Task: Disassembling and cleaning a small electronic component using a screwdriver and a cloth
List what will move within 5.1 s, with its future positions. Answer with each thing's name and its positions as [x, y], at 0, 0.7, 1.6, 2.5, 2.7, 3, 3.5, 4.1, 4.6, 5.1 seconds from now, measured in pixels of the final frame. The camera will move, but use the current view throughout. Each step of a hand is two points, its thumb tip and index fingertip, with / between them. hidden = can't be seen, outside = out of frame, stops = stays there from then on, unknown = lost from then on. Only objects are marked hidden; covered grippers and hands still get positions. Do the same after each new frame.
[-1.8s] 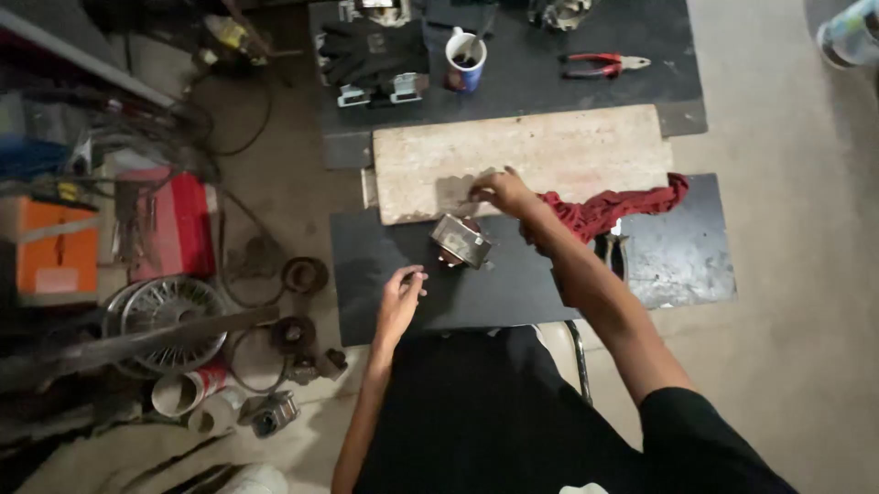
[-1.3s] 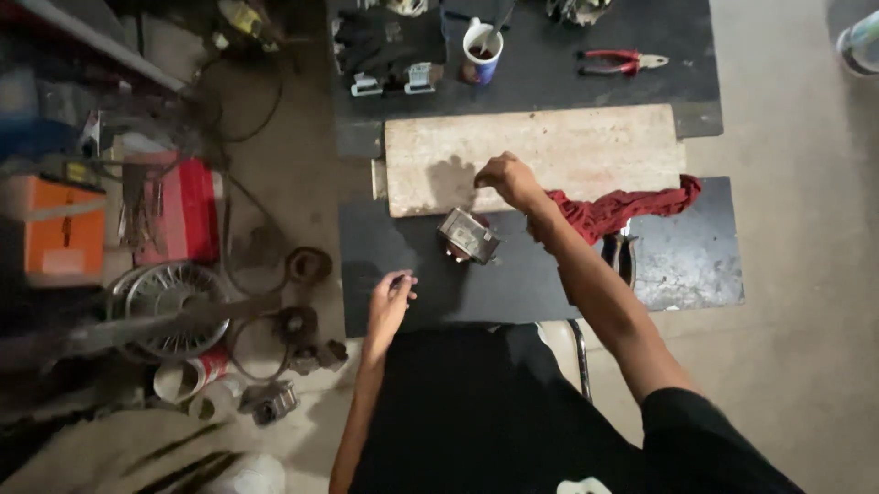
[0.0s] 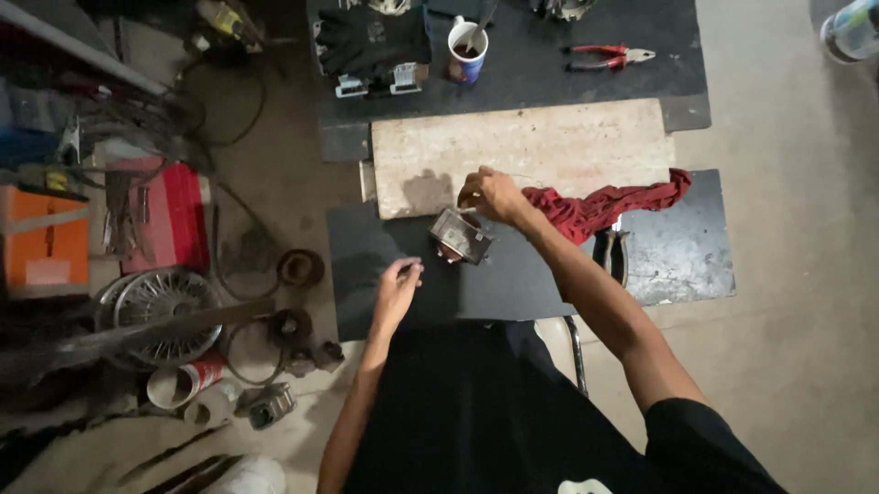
red-handled screwdriver: hidden [608, 255] hidden [463, 219] [467, 229] [452, 241] [433, 258] [416, 272] [565, 218] [576, 191]
left hand: [418, 266]/[420, 259] [437, 251]/[437, 254] [432, 252]/[433, 257] [420, 231]/[421, 222] [463, 248]/[443, 209] [460, 249]/[436, 203] [468, 275]/[440, 214] [441, 218]/[423, 202] [430, 277]/[420, 249] [434, 278]/[431, 271]
right hand: [464, 206]/[465, 203] [556, 285]/[575, 273] [530, 307]/[524, 285] [459, 288]/[462, 286] [461, 275]/[460, 285] [415, 280]/[407, 291] [433, 283]/[432, 294] [430, 331]/[437, 332] [564, 258]/[579, 252] [532, 278]/[540, 261]

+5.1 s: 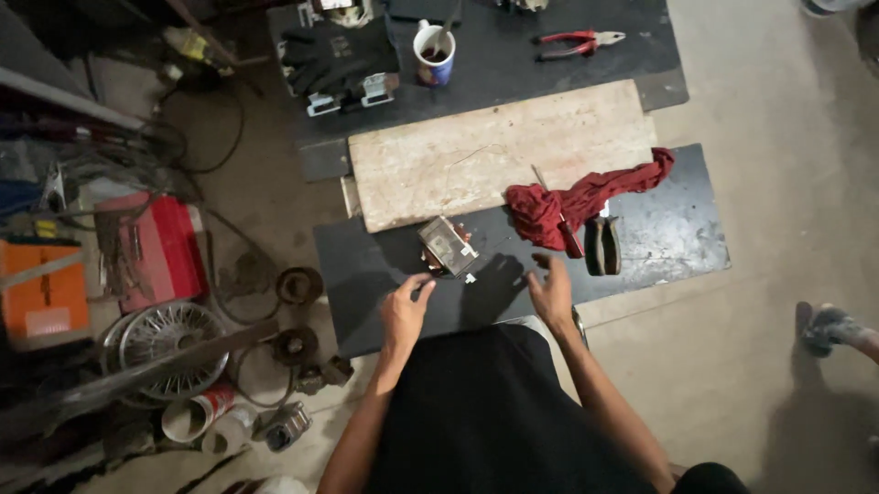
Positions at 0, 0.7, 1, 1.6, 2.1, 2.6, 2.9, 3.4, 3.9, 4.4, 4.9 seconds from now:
left hand: [432, 285]/[428, 278] [443, 283]/[431, 280] [392, 282]/[384, 280] [388, 269]/[387, 265] [406, 257]/[407, 252] [407, 274]/[401, 265] [326, 335]/[311, 345] [362, 303]/[358, 287] [436, 287]/[431, 283] [440, 272]/[420, 259] [420, 253]/[417, 251]
right hand: [530, 272]/[536, 255] [469, 231]/[476, 240] [486, 204]/[486, 204] [589, 141]/[582, 109] [483, 207]/[478, 206] [463, 224]/[457, 208] [505, 218]/[509, 211] [447, 305]/[447, 302] [520, 264]/[518, 264] [470, 218]/[473, 224] [463, 225]/[456, 227]

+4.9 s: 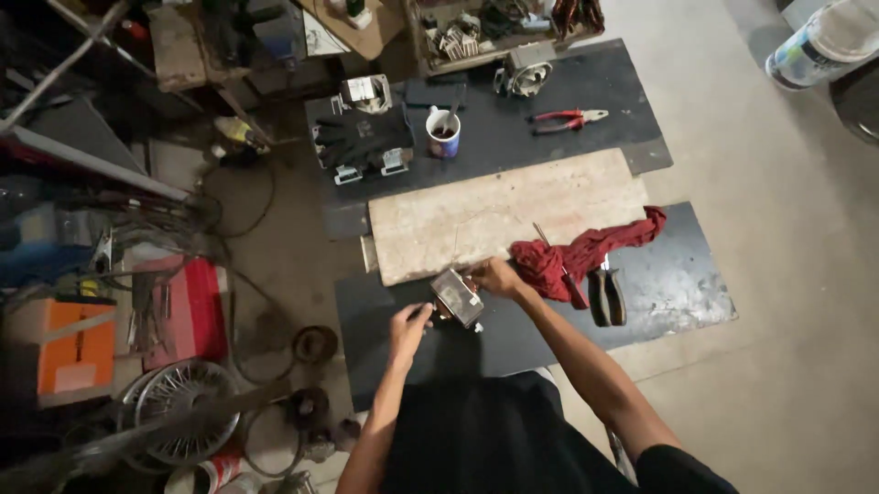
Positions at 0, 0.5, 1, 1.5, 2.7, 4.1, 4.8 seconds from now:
left hand: [429, 305]/[427, 303] [449, 333]/[450, 329] [452, 346]/[459, 326] [425, 311]/[425, 308] [454, 318]/[446, 306] [450, 328]/[434, 314] [436, 321]/[422, 311]
right hand: [469, 279]/[463, 280] [484, 286]/[489, 292] [477, 282]/[481, 285] [465, 274]/[463, 273] [474, 272]/[476, 268] [475, 292]/[484, 293] [482, 278]/[483, 269]

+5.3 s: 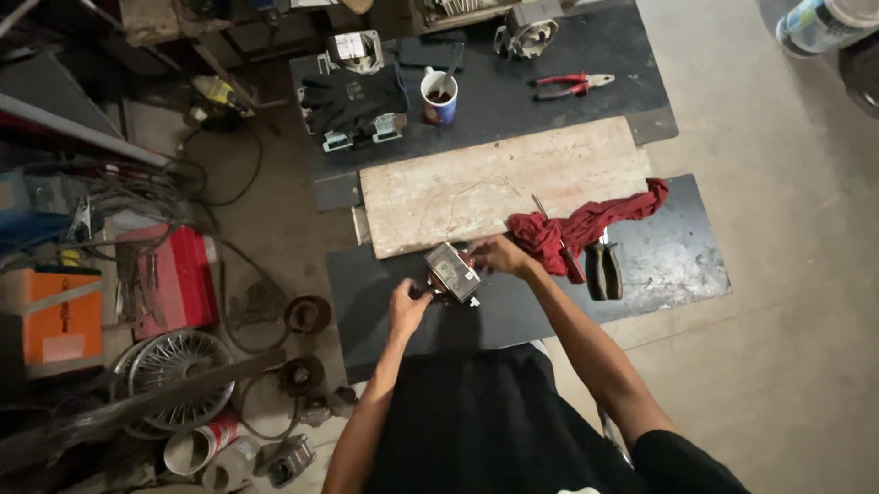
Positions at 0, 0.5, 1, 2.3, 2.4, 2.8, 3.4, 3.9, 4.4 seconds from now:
red-handled screwdriver: [560, 243] [560, 243] [560, 243] [578, 239] [579, 231] [559, 215] [558, 232] stops
red cloth: [574, 229] [574, 229] [574, 229] [581, 215] [576, 210] [582, 200] [657, 187] [679, 373] [418, 319]
left hand: [434, 294]/[422, 285] [428, 290]/[423, 287] [207, 425]/[215, 430] [391, 302]/[392, 291] [387, 311]/[389, 299] [346, 393]/[350, 380] [330, 404]/[335, 391] [382, 325]/[387, 301] [401, 367]/[411, 351]
right hand: [467, 262]/[463, 256] [473, 260]/[467, 260] [538, 244]/[530, 244] [607, 211]/[603, 217] [608, 201]/[600, 206] [606, 200]/[602, 195] [687, 204]/[683, 197] [592, 373]/[614, 355] [444, 296]/[428, 297]

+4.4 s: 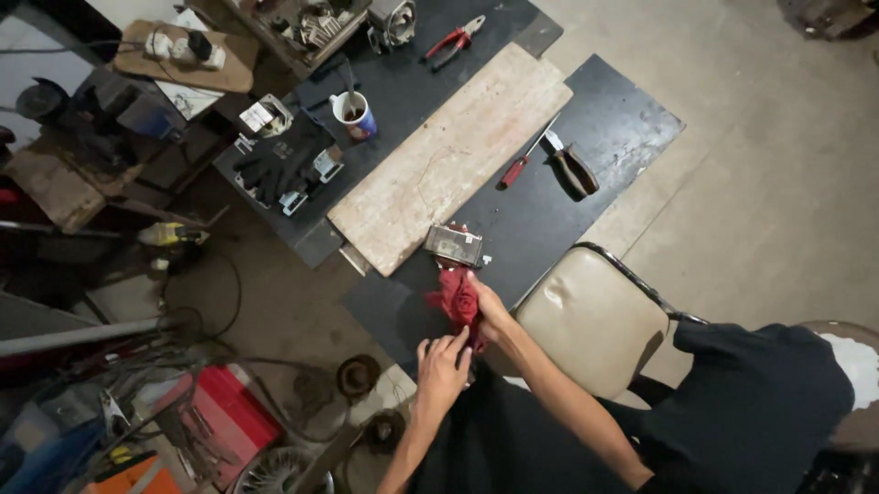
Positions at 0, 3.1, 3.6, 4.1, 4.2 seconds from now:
red cloth: [457, 301] hidden outside outside outside

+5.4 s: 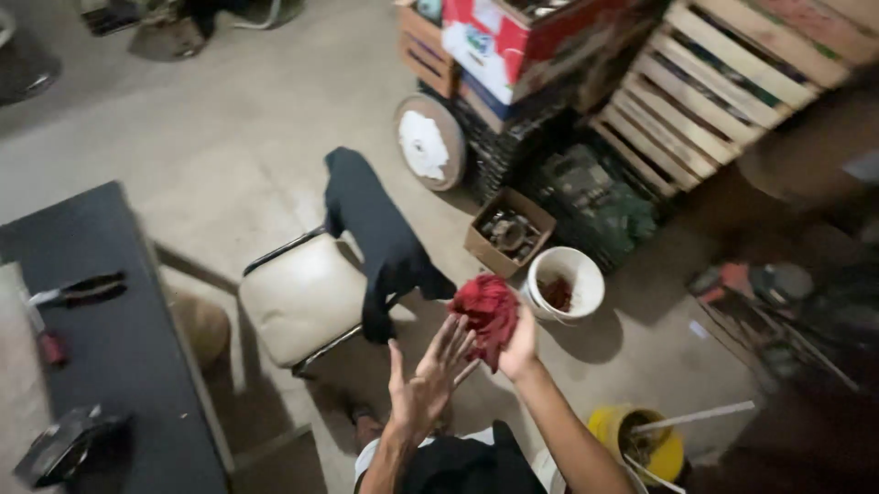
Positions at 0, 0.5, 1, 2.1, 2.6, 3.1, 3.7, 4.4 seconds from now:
red cloth: [485, 316] [389, 316] [273, 366] [334, 309] [318, 349] [332, 367] [328, 356] [334, 379]
left hand: [394, 341]/[459, 317] [347, 374]/[403, 338] [254, 414]/[296, 349] [196, 405]/[262, 327] [283, 350]/[277, 342] [246, 349]/[233, 327] [320, 367]/[283, 326] [338, 378]/[289, 332]
right hand: [509, 290]/[476, 285] [385, 319]/[382, 319] [284, 376]/[279, 357] [336, 291]/[338, 282] [350, 301]/[336, 318] [324, 336]/[321, 332] [349, 345]/[333, 347] [355, 340]/[326, 350]

